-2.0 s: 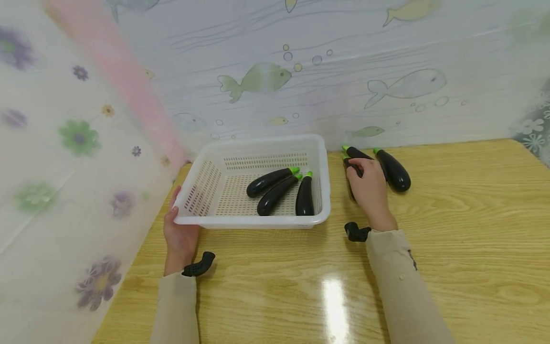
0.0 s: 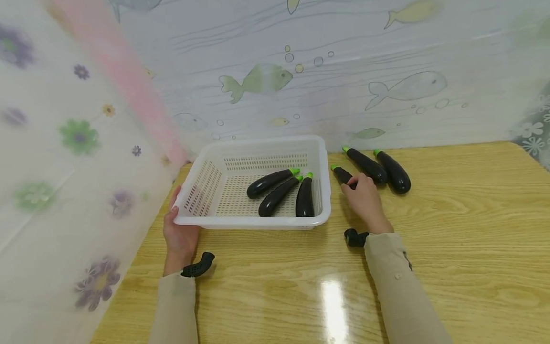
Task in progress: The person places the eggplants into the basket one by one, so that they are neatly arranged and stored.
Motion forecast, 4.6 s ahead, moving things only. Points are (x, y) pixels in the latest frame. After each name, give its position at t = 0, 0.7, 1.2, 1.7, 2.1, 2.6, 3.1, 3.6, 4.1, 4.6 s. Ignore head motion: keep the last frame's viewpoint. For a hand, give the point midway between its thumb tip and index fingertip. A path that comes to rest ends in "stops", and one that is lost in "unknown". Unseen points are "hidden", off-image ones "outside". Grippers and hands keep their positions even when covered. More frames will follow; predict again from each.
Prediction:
dark purple eggplant with green stem: (349, 181) (348, 184) (353, 179) (350, 183) (353, 183) (354, 178) (355, 175) (355, 171) stops
right hand: (345, 184) (346, 180) (351, 176) (348, 173) (359, 166) (360, 159) (360, 155) (359, 151) stops

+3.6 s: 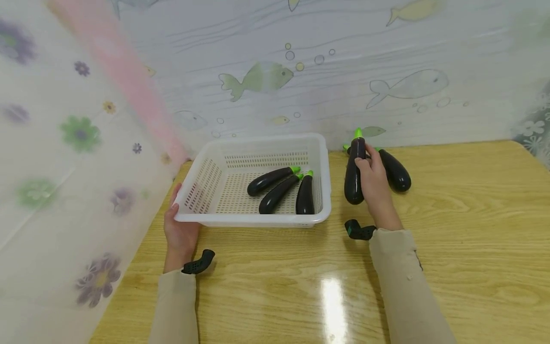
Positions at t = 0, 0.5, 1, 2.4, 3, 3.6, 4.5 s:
dark purple eggplant with green stem: (355, 169) (355, 167) (353, 167) (302, 170) (265, 141) (250, 153) (246, 174)
right hand: (360, 149) (359, 147) (357, 147) (307, 144) (266, 118) (253, 137) (248, 160)

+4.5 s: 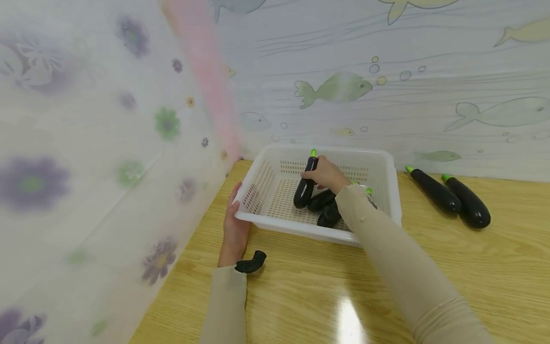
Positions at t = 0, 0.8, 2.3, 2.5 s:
dark purple eggplant with green stem: (306, 182) (304, 202) (275, 202) (275, 202)
right hand: (307, 168) (298, 193) (307, 170) (316, 167)

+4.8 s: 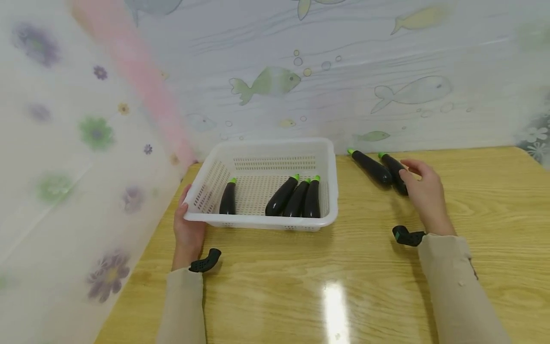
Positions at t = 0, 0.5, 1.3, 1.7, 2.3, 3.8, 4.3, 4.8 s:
dark purple eggplant with green stem: (397, 174) (397, 174) (399, 174) (401, 176) (405, 183) (410, 184) (413, 186) (416, 182)
right hand: (400, 163) (398, 170) (392, 177) (393, 178) (397, 186) (411, 176) (413, 177) (413, 168)

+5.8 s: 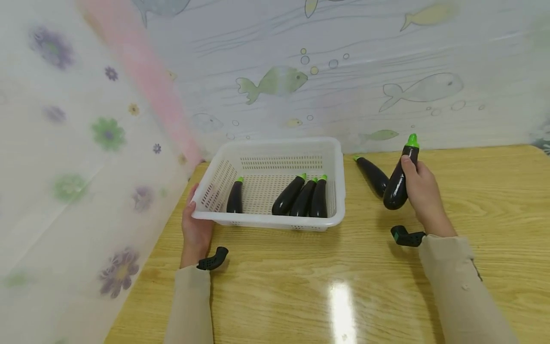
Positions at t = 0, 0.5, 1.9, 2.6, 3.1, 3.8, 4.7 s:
dark purple eggplant with green stem: (401, 175) (391, 175) (360, 178) (358, 175) (348, 174) (321, 169) (292, 170)
right hand: (403, 160) (388, 159) (359, 159) (357, 161) (352, 157) (327, 155) (299, 157)

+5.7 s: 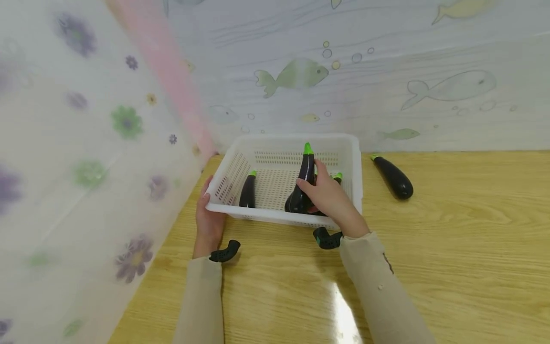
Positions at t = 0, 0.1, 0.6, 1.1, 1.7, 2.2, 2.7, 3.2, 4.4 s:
dark purple eggplant with green stem: (303, 181) (303, 183) (303, 189) (303, 192) (290, 186) stops
right hand: (304, 168) (304, 169) (308, 173) (303, 181) (300, 184) (300, 177) (301, 176) (323, 177) (391, 161)

